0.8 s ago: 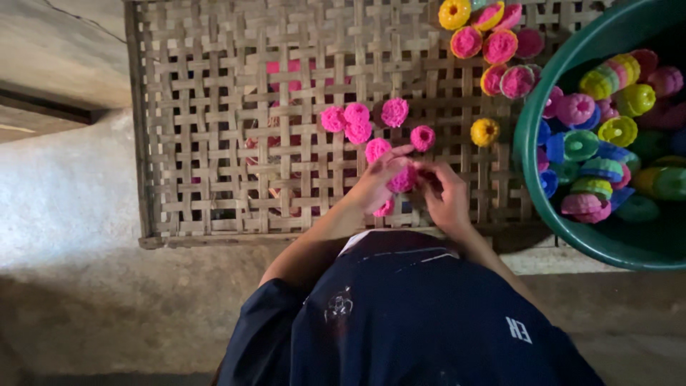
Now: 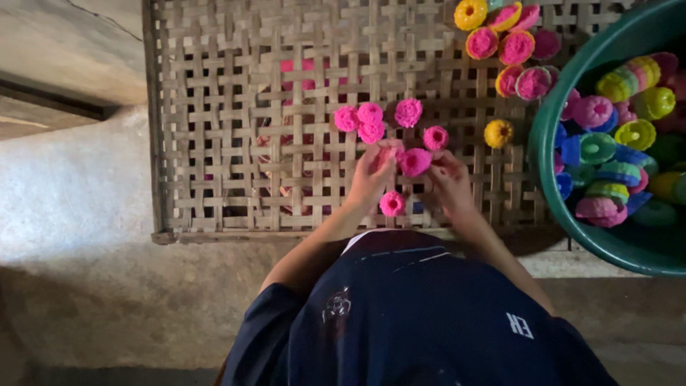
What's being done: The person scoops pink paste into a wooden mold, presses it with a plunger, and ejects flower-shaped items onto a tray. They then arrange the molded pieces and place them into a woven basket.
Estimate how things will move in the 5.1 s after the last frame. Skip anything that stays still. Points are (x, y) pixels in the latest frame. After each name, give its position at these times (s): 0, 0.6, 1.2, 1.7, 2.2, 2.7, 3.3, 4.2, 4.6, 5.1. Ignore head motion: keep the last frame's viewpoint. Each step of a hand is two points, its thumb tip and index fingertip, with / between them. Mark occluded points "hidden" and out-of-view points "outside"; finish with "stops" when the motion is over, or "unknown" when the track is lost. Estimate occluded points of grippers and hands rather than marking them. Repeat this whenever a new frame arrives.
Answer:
pink plastic mold: (414, 162) (411, 165) (402, 171) (386, 153) (357, 148) (369, 151) hidden hidden (381, 150) (361, 138)
yellow plastic mold: (498, 133) (434, 149) (408, 164) (398, 152) (367, 149) (376, 139) hidden hidden (386, 149) (369, 135)
pale green plastic mold: (493, 3) (493, 3) (493, 3) outside (449, 44) (390, 117) (378, 151) (395, 163) (387, 149) (372, 128)
yellow plastic mold: (469, 14) (469, 14) (469, 14) (472, 7) (441, 11) (425, 117) (398, 147) (405, 162) (401, 164) (388, 138)
left hand: (395, 161)/(400, 146) (400, 144)/(420, 144) (402, 147)/(410, 142) (403, 159)/(393, 138) (361, 136)/(365, 131) (368, 121)/(385, 113) (374, 134)/(394, 130) (395, 139)/(418, 140) (399, 149)/(402, 139) (382, 140)/(386, 127)
right hand: (424, 162)/(427, 154) (442, 161)/(446, 136) (419, 164)/(421, 153) (451, 27)/outside (422, 34)/(426, 3) (422, 127)/(418, 111) (390, 161)/(386, 145) (424, 145)/(417, 139) (408, 169)/(410, 153) (406, 147)/(406, 134)

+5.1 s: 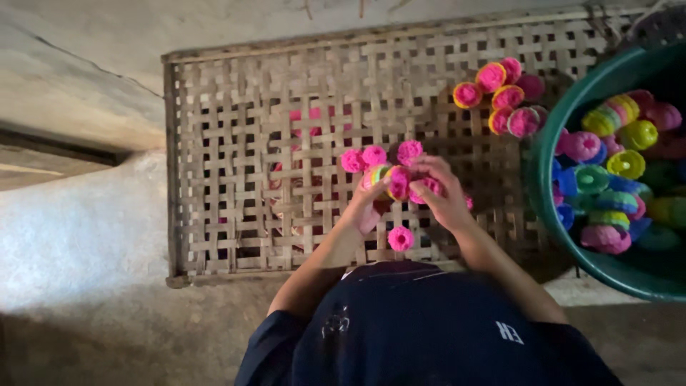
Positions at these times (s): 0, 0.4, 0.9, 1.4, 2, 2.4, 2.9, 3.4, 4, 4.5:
pink plastic mold: (369, 179) (368, 177) (350, 159) (358, 168) (368, 179) (357, 178) (363, 178) (371, 178) (371, 181) (357, 161)
yellow plastic mold: (376, 177) (374, 176) (360, 152) (367, 164) (375, 179) (376, 178) (376, 178) (377, 177) (377, 180) hidden
pale green plastic mold: (383, 176) (379, 171) (366, 149) (375, 165) (386, 183) (385, 183) (384, 182) (383, 182) (382, 186) hidden
yellow plastic mold: (397, 182) (391, 172) (383, 150) (382, 174) (391, 182) (390, 182) (389, 181) (388, 181) (388, 185) hidden
yellow plastic mold: (467, 94) (467, 94) (458, 95) (398, 175) (396, 179) (381, 180) (369, 164) (392, 178) (392, 182) (382, 165)
yellow plastic mold: (491, 77) (491, 77) (491, 77) (491, 77) (491, 77) (487, 78) (405, 159) (442, 183) (419, 179) (459, 164)
pink plastic mold: (510, 71) (510, 71) (510, 71) (510, 71) (510, 71) (510, 66) (387, 159) (404, 178) (397, 180) hidden
left hand: (389, 180)/(391, 167) (393, 180)/(385, 163) (372, 153)/(366, 143) (384, 172)/(398, 161) (393, 188)/(376, 163) (378, 182)/(362, 158) (372, 168)/(373, 150) (398, 192)/(389, 163) (401, 194)/(386, 163) (387, 176)/(377, 150)
right hand: (412, 186)/(411, 175) (408, 185)/(408, 172) (445, 107)/(448, 81) (399, 195)/(390, 159) (441, 165)/(434, 157) (469, 85)/(487, 56) (413, 167)/(403, 137) (424, 185)/(424, 171) (403, 190)/(403, 172) (444, 166)/(450, 143)

